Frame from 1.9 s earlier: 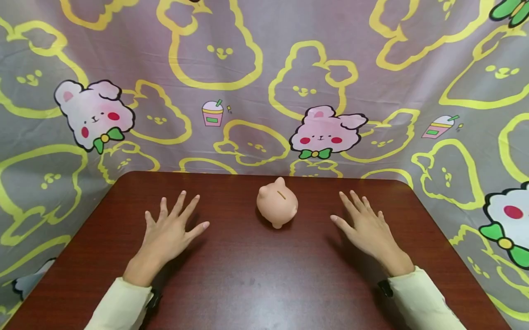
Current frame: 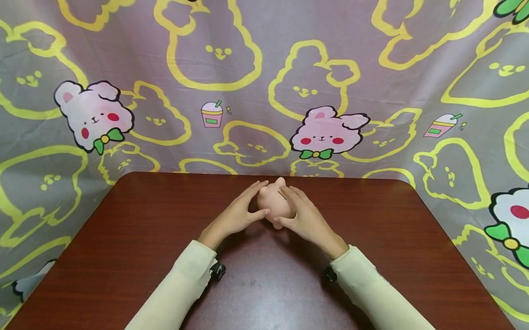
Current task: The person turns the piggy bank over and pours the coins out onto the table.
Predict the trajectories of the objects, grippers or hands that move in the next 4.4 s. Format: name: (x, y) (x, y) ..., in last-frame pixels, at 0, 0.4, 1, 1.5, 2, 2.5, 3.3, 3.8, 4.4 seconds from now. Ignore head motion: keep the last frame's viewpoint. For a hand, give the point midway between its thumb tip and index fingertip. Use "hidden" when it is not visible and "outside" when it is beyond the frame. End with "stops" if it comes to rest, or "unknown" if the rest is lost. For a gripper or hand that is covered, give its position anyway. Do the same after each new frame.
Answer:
black round stopper: hidden hidden hidden hidden hidden hidden (278, 219) (283, 212) (282, 206)
left hand: (268, 196) (272, 200) (272, 202) (276, 201) (276, 200) (270, 190) (274, 193) (280, 208) (278, 205)
right hand: (278, 204) (276, 204) (278, 207) (282, 205) (283, 205) (277, 209) (282, 201) (290, 193) (287, 199)

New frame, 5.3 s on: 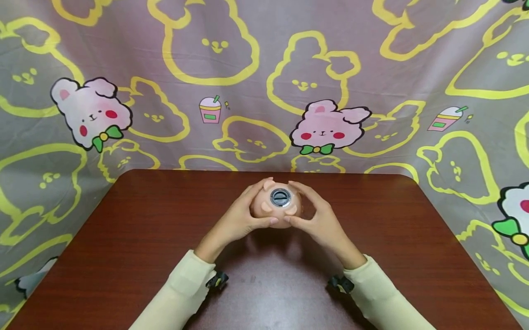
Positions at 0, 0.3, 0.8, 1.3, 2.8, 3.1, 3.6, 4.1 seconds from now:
pink piggy bank: (276, 204) (276, 205) (276, 207) (275, 207) (279, 216) stops
black round stopper: (280, 197) (281, 198) (281, 199) (280, 199) (287, 211) stops
left hand: (276, 200) (277, 201) (277, 203) (276, 203) (285, 213) stops
right hand: (286, 201) (288, 202) (287, 202) (286, 203) (290, 213) (291, 214) (291, 216) (291, 218)

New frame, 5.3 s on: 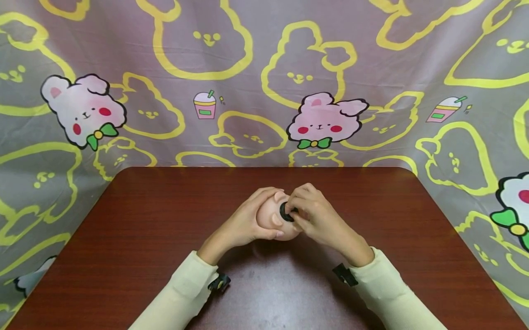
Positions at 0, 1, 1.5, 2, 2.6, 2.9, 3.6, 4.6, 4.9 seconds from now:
black round stopper: (287, 212) (316, 200) (346, 193) (358, 196) (360, 197) (358, 200) stops
right hand: (291, 215) (318, 201) (346, 192) (358, 194) (362, 196) (360, 200) (360, 198) (298, 201) (291, 200)

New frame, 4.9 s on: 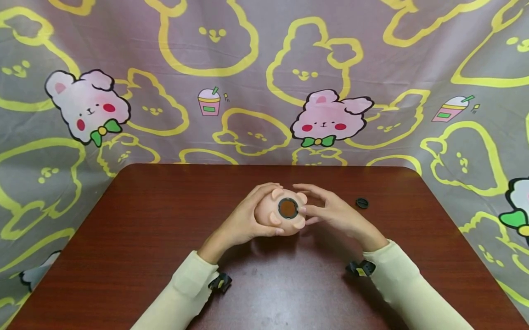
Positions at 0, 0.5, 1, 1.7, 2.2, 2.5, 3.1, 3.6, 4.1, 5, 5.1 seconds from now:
pink piggy bank: (280, 212) (280, 212) (282, 210) (283, 211) (281, 210) (280, 210) (280, 212) (278, 209) (282, 203) stops
left hand: (283, 209) (284, 211) (283, 208) (281, 201) (277, 195) (276, 195) (275, 197) (275, 198) (278, 195) stops
right hand: (295, 198) (288, 200) (289, 199) (288, 203) (286, 204) (285, 205) (283, 207) (285, 201) (289, 197) (289, 201) (287, 202)

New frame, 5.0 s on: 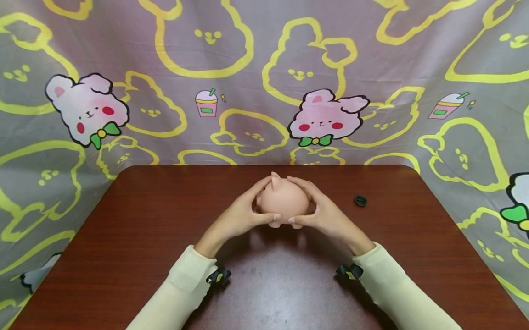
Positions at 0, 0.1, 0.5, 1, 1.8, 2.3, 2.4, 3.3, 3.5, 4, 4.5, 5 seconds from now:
pink piggy bank: (282, 201) (281, 202) (282, 201) (282, 201) (285, 199) (286, 202) (286, 202) (284, 212) (283, 211) (283, 203) stops
left hand: (278, 196) (277, 197) (279, 201) (281, 204) (282, 208) (278, 200) (275, 197) (277, 206) (276, 203) (275, 202) (277, 204) (280, 203)
right hand: (287, 200) (285, 201) (288, 198) (287, 202) (291, 206) (291, 201) (292, 199) (290, 204) stops

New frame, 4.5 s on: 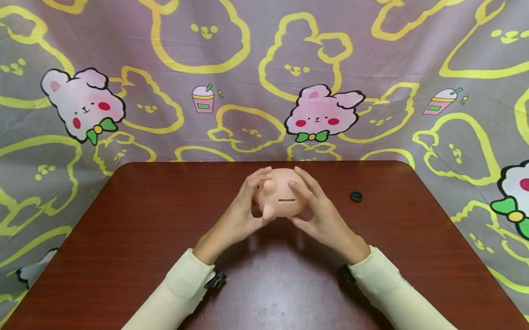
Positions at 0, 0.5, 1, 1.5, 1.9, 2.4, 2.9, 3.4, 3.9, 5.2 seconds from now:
left hand: (273, 198) (276, 197) (275, 193) (274, 190) (276, 193) (276, 194) (273, 196) (271, 193) (283, 203) (276, 200)
right hand: (291, 201) (289, 200) (290, 192) (289, 192) (289, 192) (288, 189) (282, 192) (284, 194) (287, 199) (283, 200)

